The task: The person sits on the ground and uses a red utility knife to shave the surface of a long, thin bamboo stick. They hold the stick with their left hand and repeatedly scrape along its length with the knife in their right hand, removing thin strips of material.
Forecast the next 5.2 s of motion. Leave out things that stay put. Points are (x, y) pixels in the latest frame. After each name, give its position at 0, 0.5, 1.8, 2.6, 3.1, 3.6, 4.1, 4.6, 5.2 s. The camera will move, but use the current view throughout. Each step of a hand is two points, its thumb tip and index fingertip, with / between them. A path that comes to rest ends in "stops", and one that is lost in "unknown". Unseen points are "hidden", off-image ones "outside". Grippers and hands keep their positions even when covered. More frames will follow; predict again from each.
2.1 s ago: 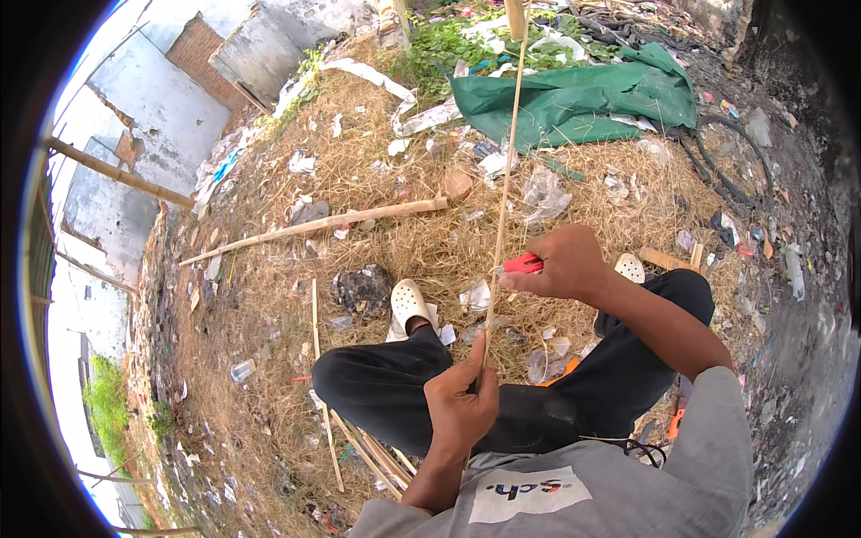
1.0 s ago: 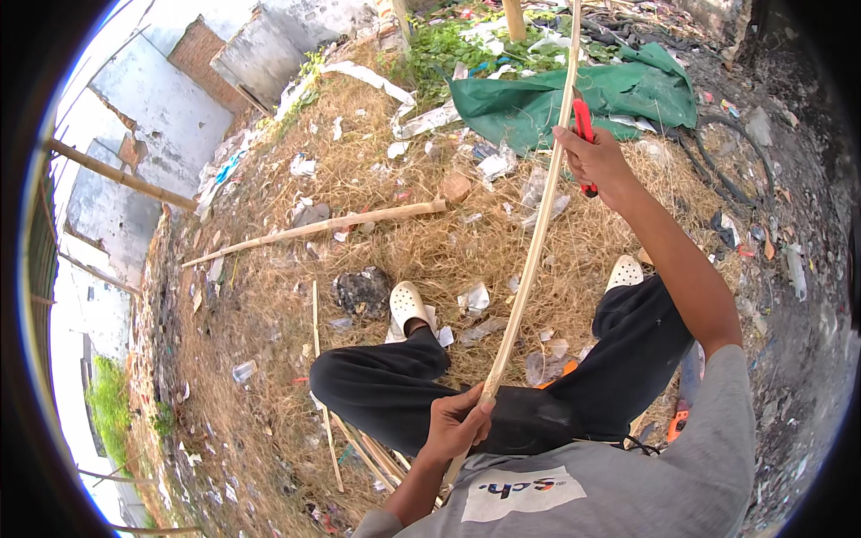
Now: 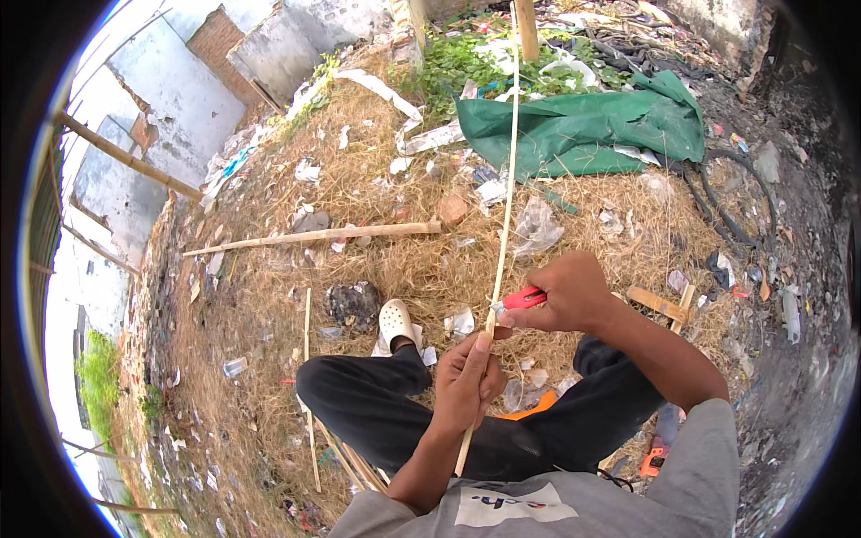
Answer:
red utility knife: (525, 299) (521, 285) (500, 307) (509, 280) (573, 200) (609, 181) (628, 198) (520, 239) (505, 290)
long thin bamboo strip: (509, 208) (504, 224) (481, 240) (487, 254) (521, 286) (526, 321) (485, 272) (501, 213) (467, 312)
left hand: (479, 336)/(507, 333) (467, 359)/(494, 359) (447, 363)/(476, 361) (452, 382)/(478, 382) (434, 439)/(458, 436) (403, 478)/(427, 476) (431, 427)/(439, 415) (473, 329)/(447, 301) (422, 355)/(427, 363)
right hand: (503, 325)/(548, 298) (495, 311)/(544, 287) (476, 328)/(523, 312) (489, 295)/(536, 277) (547, 207)/(584, 213) (592, 174)/(620, 187) (606, 188)/(630, 221) (491, 246)/(507, 255) (511, 280)/(512, 272)

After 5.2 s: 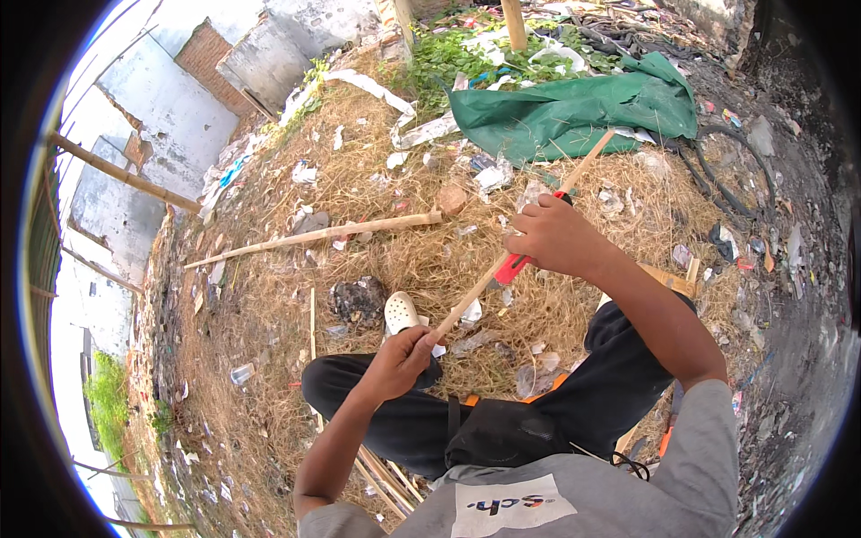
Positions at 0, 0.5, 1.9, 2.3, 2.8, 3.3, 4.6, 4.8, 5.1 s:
red utility knife: (514, 264) (496, 288) (640, 132) (542, 211) (539, 204) (642, 130) (506, 267) (531, 218) (505, 278)
long thin bamboo strip: (478, 288) (473, 256) (524, 324) (479, 270) (495, 275) (544, 349) (478, 282) (494, 290) (474, 294)
left hand: (433, 336)/(439, 345) (452, 331)/(473, 347) (461, 443)/(472, 461) (447, 382)/(469, 399) (457, 401)/(473, 418) (483, 462)/(486, 475) (456, 360)/(465, 393) (461, 388)/(472, 419) (458, 387)/(468, 410)
right hand: (520, 253)/(520, 245) (476, 311)/(523, 291) (618, 115)/(642, 156) (518, 224)/(561, 224) (518, 223)/(561, 210) (617, 112)/(642, 151) (486, 292)/(533, 267) (508, 236)/(552, 229) (484, 305)/(532, 280)

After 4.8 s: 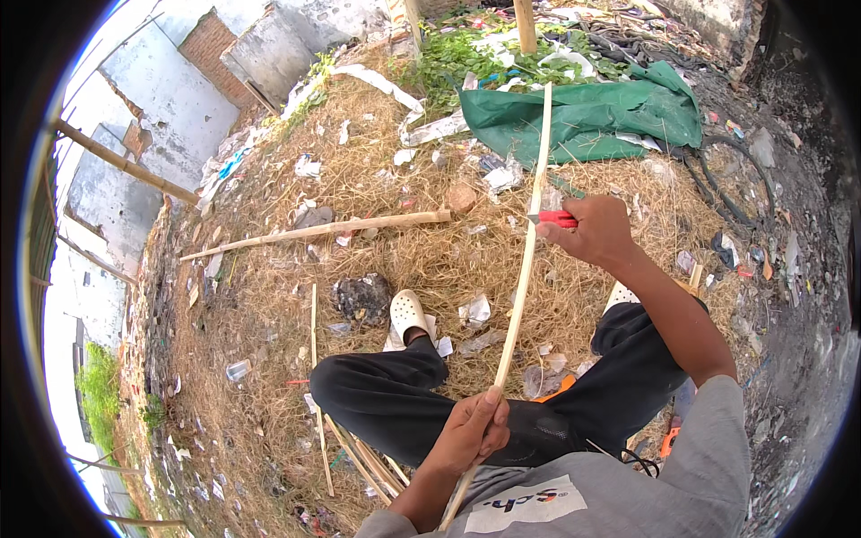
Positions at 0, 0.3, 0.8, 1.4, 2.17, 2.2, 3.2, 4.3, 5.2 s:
red utility knife: (557, 219) (531, 277) (553, 228) (562, 220) (572, 211) (572, 208) (546, 255) (609, 141) (528, 251)
long thin bamboo strip: (522, 289) (502, 293) (516, 294) (477, 321) (533, 277) (533, 279) (497, 271) (559, 311) (499, 280)
left hand: (488, 387)/(498, 419) (485, 387)/(494, 410) (490, 401)/(497, 424) (464, 439)/(472, 460) (498, 402)/(504, 425) (497, 404)/(503, 427) (477, 385)/(497, 375) (511, 433)/(520, 415) (477, 386)/(488, 369)
right hand: (535, 235)/(576, 231) (511, 304)/(557, 280) (532, 247)/(575, 234) (659, 124)/(673, 165) (555, 224)/(588, 214) (555, 222)/(588, 212) (525, 278)/(566, 258) (586, 134)/(621, 162) (505, 276)/(552, 256)

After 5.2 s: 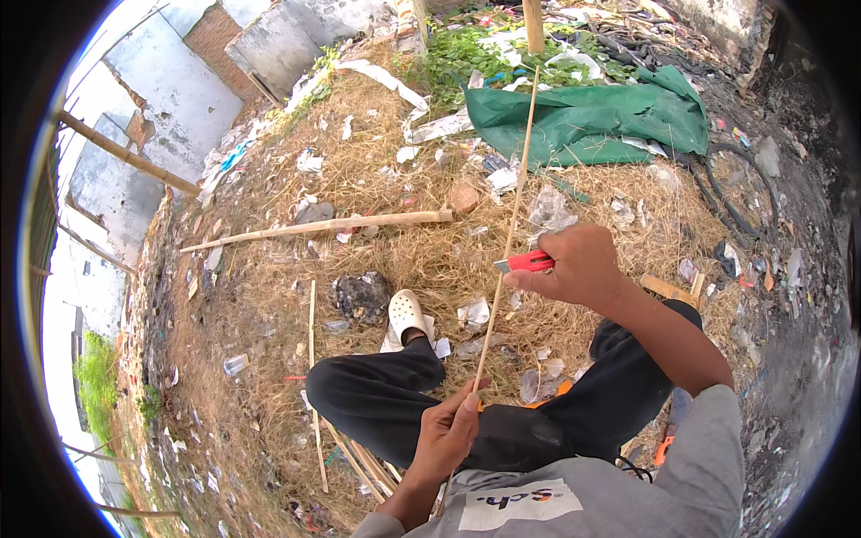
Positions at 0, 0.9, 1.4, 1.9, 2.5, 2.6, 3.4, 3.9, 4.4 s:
red utility knife: (530, 261) (630, 160) (526, 263) (528, 260) (624, 165) (573, 221) (549, 231) (565, 203) (617, 145)
long thin bamboo strip: (499, 289) (512, 324) (494, 290) (500, 296) (504, 314) (489, 302) (511, 297) (519, 299) (543, 329)
left hand: (473, 397)/(485, 378) (466, 432)/(491, 428) (468, 402)/(488, 390) (475, 419)/(490, 407) (469, 432)/(490, 431) (459, 411)/(483, 419) (472, 408)/(494, 423) (475, 421)/(495, 438) (487, 447)/(500, 462)
right hand: (506, 286)/(555, 266) (605, 145)/(631, 179) (504, 294)/(554, 273) (510, 278)/(556, 259) (592, 156)/(623, 188) (547, 229)/(579, 236) (525, 250)/(568, 239) (540, 230)/(583, 205) (598, 143)/(626, 158)

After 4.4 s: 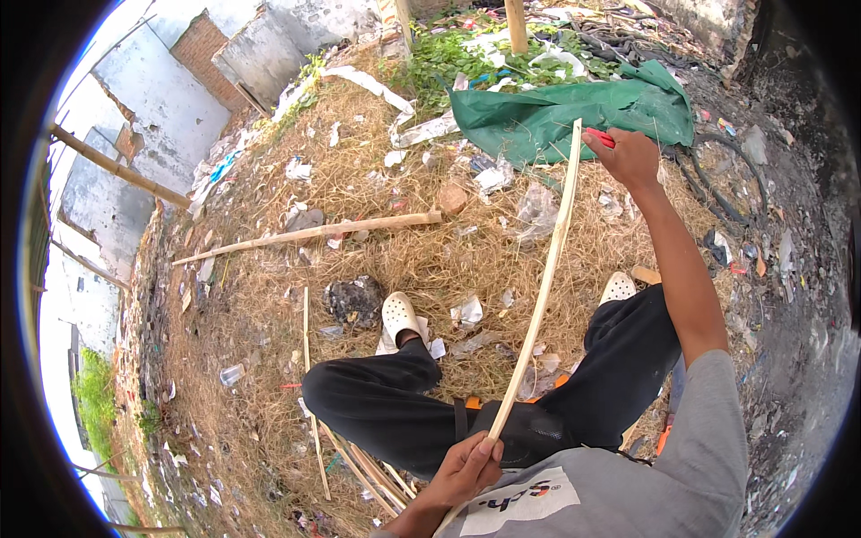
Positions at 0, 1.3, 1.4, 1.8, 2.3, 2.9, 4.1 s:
red utility knife: (601, 137) (521, 252) (530, 237) (587, 147) (600, 158) (559, 225) (548, 233)
long thin bamboo strip: (535, 320) (489, 275) (497, 279) (526, 297) (539, 299) (506, 300) (482, 332)
left hand: (486, 441)/(500, 456) (471, 390)/(487, 399) (476, 394)/(490, 405) (483, 436)/(495, 447) (495, 433)/(503, 440) (504, 307)/(523, 312) (481, 343)/(498, 351)
right hand: (582, 136)/(611, 150) (500, 278)/(543, 253) (509, 255)/(553, 238) (564, 149)/(594, 166) (571, 157)/(577, 180) (535, 241)/(575, 240) (526, 252)/(568, 239)

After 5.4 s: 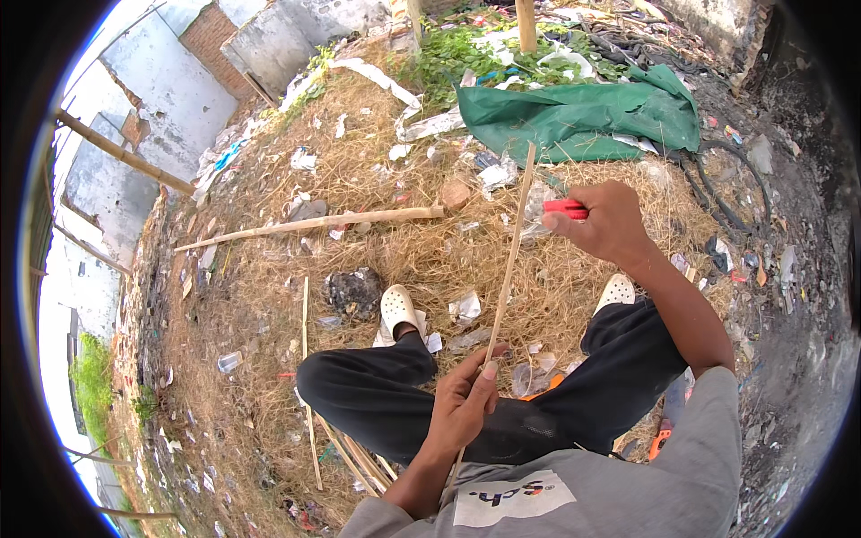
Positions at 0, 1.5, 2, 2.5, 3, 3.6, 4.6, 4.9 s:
red utility knife: (566, 208) (539, 206) (543, 218) (514, 275) (544, 186) (520, 249) (572, 197) (524, 260)
long thin bamboo strip: (496, 327) (496, 328) (475, 342) (474, 332) (488, 337) (478, 322) (475, 338) (478, 326)
left hand: (493, 367)/(499, 345) (490, 385)/(497, 362) (466, 383)/(493, 379) (463, 362)/(493, 362) (470, 378)/(502, 379) (463, 353)/(492, 362) (464, 379)/(491, 380) (467, 374)/(494, 374)
right hand: (538, 224)/(578, 219) (516, 229)/(564, 211) (520, 235)/(565, 229) (495, 293)/(541, 267) (518, 200)/(565, 197) (501, 278)/(546, 244) (545, 202)/(587, 212) (502, 285)/(550, 260)

